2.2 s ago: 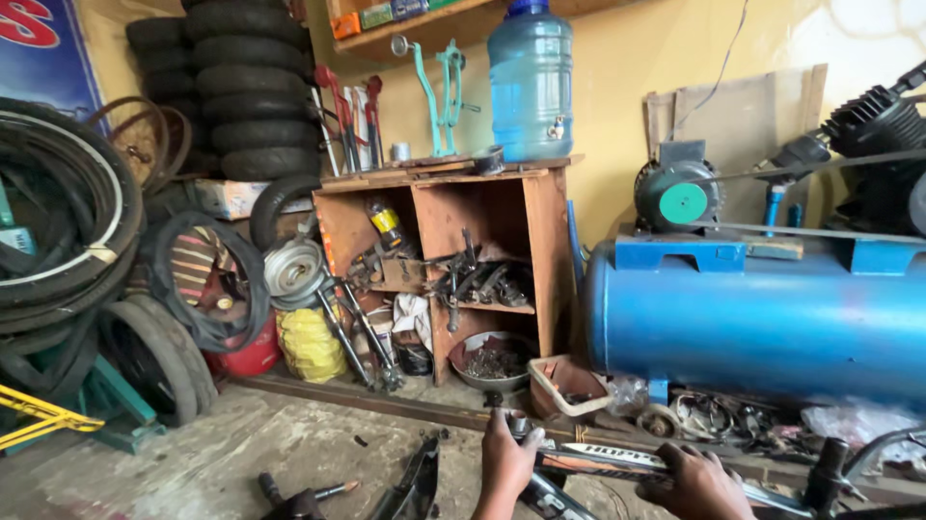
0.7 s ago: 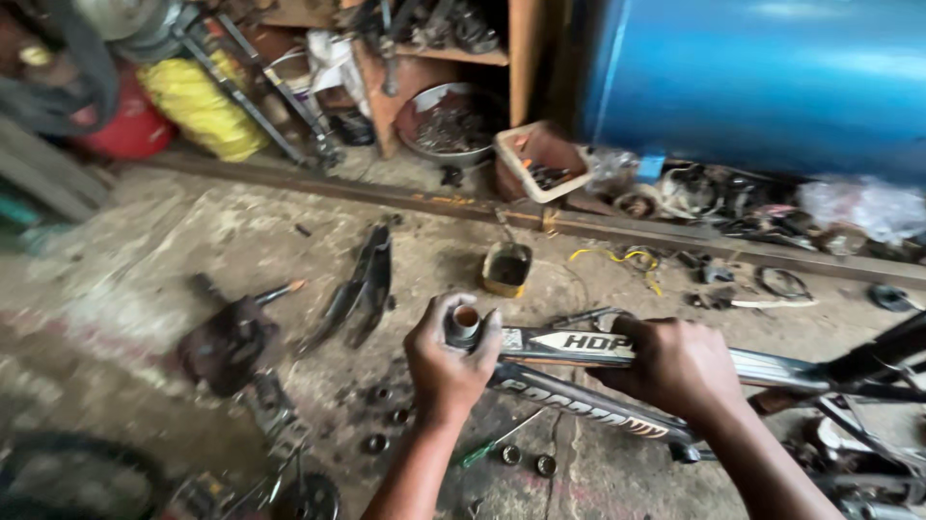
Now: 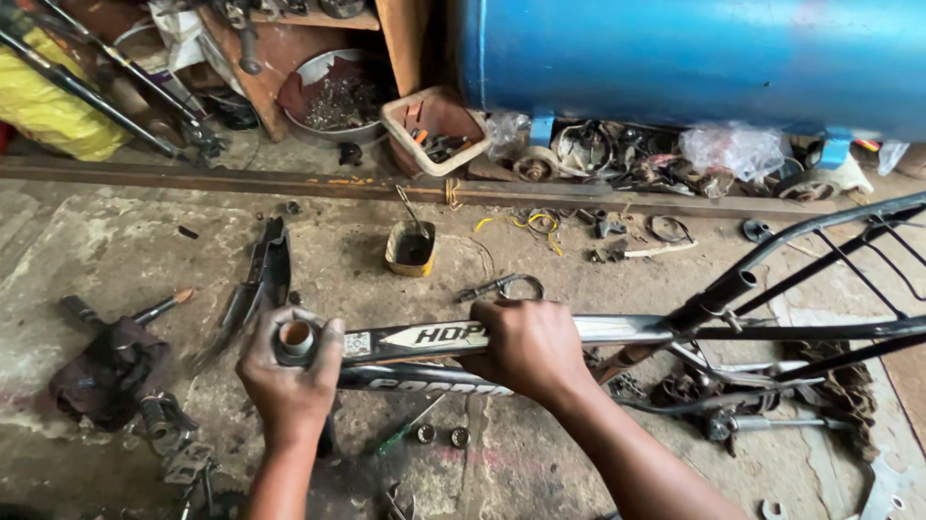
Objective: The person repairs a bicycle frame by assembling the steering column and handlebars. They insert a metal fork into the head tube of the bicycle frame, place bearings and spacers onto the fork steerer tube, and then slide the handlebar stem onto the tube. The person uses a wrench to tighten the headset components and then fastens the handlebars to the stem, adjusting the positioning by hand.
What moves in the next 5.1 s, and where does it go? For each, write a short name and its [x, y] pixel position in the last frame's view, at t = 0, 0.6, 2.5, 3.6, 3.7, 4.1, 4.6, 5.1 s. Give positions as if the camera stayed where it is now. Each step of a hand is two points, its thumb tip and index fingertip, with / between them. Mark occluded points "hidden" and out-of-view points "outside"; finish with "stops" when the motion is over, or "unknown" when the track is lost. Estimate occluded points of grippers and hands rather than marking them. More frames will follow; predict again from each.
black bicycle frame with fork: [557, 339] [525, 330] hidden hidden [393, 315] [366, 305] [346, 335] [324, 412]
dark maroon rag: [110, 373] [110, 373] outside outside stops
left hand: [334, 323]/[313, 320] [325, 305]/[315, 286] outside [79, 442]/[68, 440] [65, 475]/[43, 473] outside outside [197, 492]/[183, 475]
right hand: [464, 357]/[487, 329] [468, 344]/[485, 304] unknown

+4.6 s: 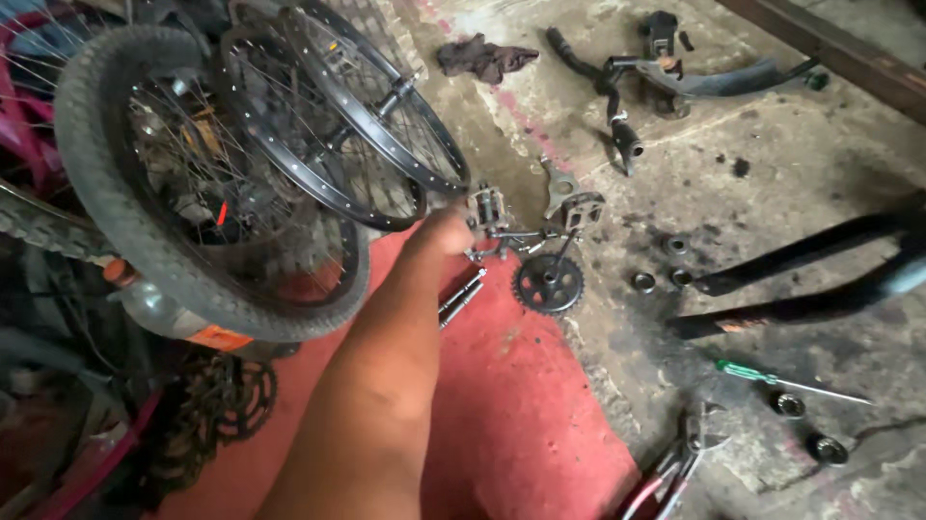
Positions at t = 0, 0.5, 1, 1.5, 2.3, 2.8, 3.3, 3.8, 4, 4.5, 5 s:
black bicycle frame with fork: [883, 253] [767, 294] outside outside outside outside outside outside outside outside outside
metal headset nut: [680, 277] [680, 277] [680, 277] [688, 267] [701, 251] outside outside outside outside outside outside
left hand: [485, 234]/[482, 215] [607, 256]/[600, 237] [756, 267]/[758, 231] [852, 285]/[849, 241] [688, 253]/[696, 252] outside outside outside outside outside outside
right hand: [727, 292]/[769, 267] [700, 281]/[745, 259] outside outside outside outside outside outside outside outside outside

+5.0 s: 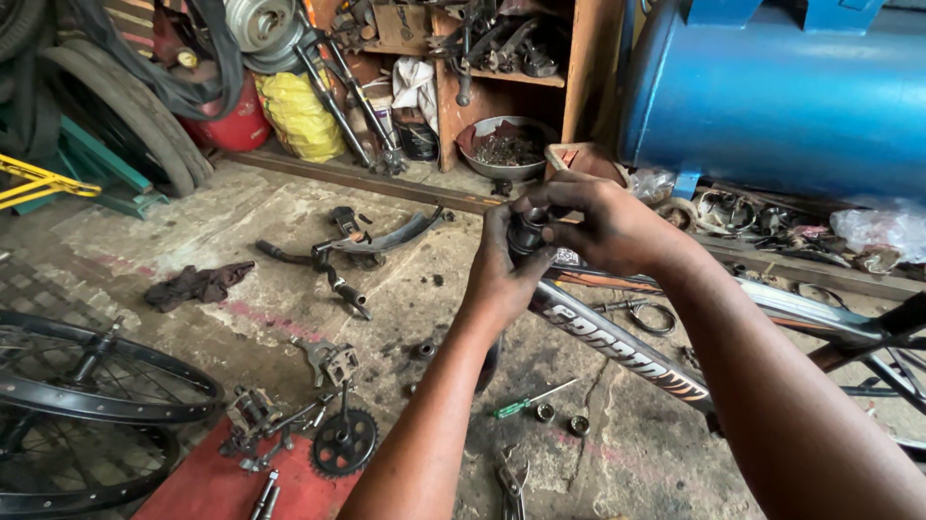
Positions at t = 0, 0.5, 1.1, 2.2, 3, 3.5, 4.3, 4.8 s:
black bicycle frame with fork: [709, 311] [711, 309] [690, 303] [711, 280] hidden hidden [677, 306] [734, 322]
metal headset nut: [534, 214] [535, 216] [527, 224] [483, 198] hidden hidden [482, 225] hidden
greasy brown rag: hidden hidden hidden outside outside outside [920, 275] [572, 318]
left hand: [554, 252]/[526, 210] [554, 253]/[522, 207] [551, 254]/[514, 202] [512, 234]/[487, 200] unknown
right hand: [545, 239]/[519, 206] [539, 246]/[525, 201] [521, 247]/[527, 205] outside outside outside outside/[900, 42] [510, 264]/[492, 232]

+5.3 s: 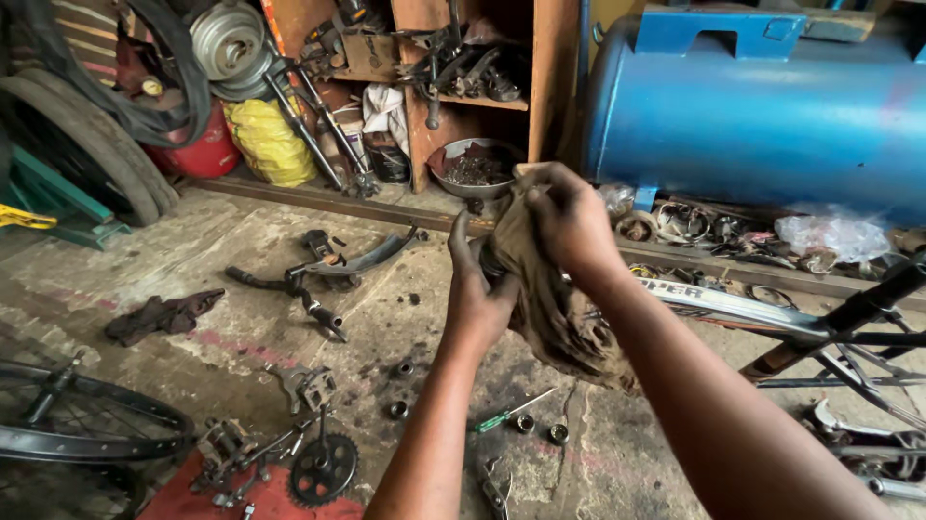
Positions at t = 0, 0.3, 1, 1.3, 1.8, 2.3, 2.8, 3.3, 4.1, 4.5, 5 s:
black bicycle frame with fork: [680, 306] [674, 306] [691, 307] [699, 311] [709, 314] [682, 307] [698, 309] stops
metal headset nut: hidden hidden [505, 252] [504, 247] [507, 242] [507, 248] [520, 222] [511, 239] stops
greasy brown rag: [550, 289] [563, 331] [562, 319] [575, 317] [576, 313] [604, 340] stops
left hand: [519, 273]/[459, 214] [524, 270]/[468, 212] [522, 278]/[479, 210] [533, 275]/[480, 213] [528, 277]/[494, 219] [524, 276]/[494, 231] stops
right hand: [527, 192]/[526, 192] [487, 248]/[492, 229] [526, 204]/[533, 220] [533, 223]/[515, 216] [551, 230]/[550, 223] [501, 256]/[520, 227] [519, 241]/[505, 217] [528, 259]/[501, 226] [517, 267]/[501, 228] stops

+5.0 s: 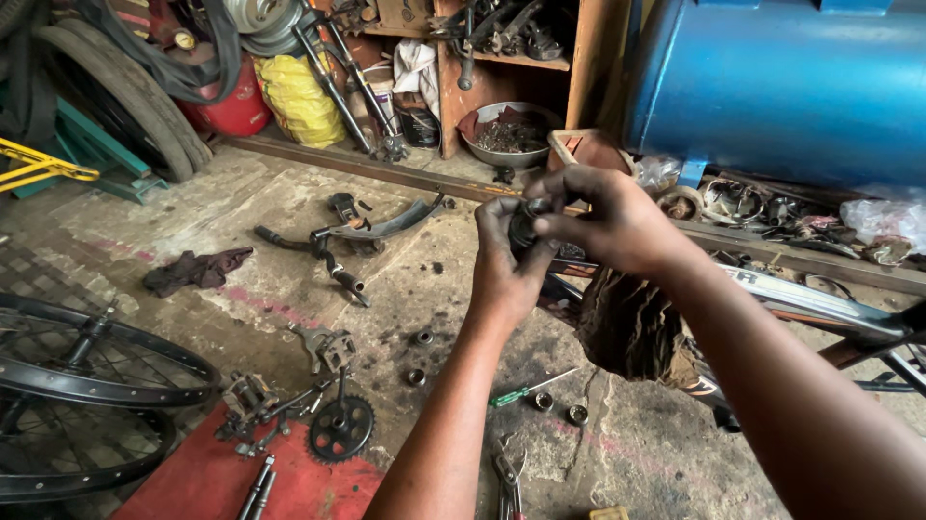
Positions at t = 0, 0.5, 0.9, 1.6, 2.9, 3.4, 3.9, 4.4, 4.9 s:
left hand: [555, 239]/[517, 203] [552, 239]/[520, 205] [533, 225]/[520, 205] [525, 221]/[522, 208] stops

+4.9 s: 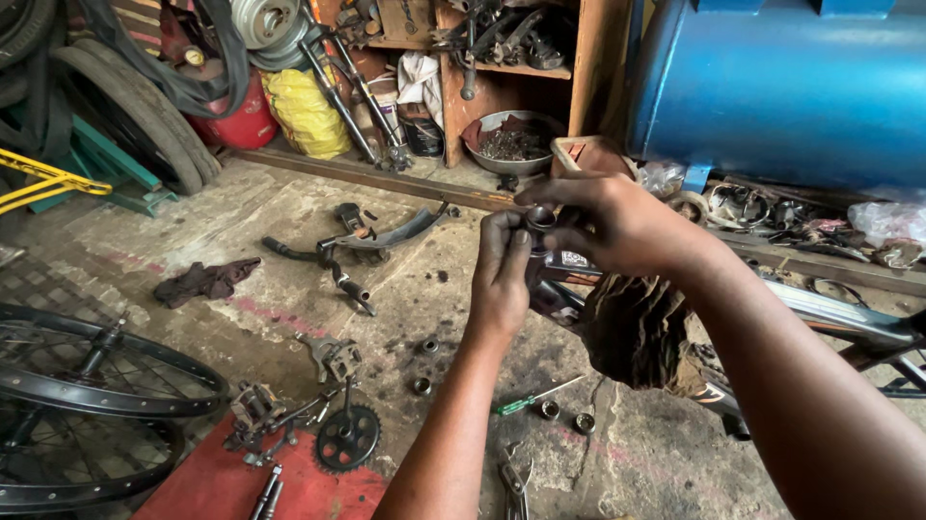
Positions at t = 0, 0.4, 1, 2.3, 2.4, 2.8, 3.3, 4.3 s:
black bicycle frame with fork: [750, 299] [749, 300] [741, 298] [734, 299] stops
left hand: [521, 234]/[528, 223] [520, 233]/[526, 224] [522, 232]/[527, 224] [520, 230]/[524, 221] [525, 229]/[525, 220] [527, 229]/[519, 220] [509, 228]/[517, 218] [491, 223]/[509, 214]
right hand: [537, 248]/[524, 205] [542, 244]/[531, 203] [540, 243]/[537, 209] [544, 248]/[541, 204] [545, 244]/[541, 196] [538, 248]/[535, 202] [531, 245]/[534, 203] [526, 247]/[527, 207]

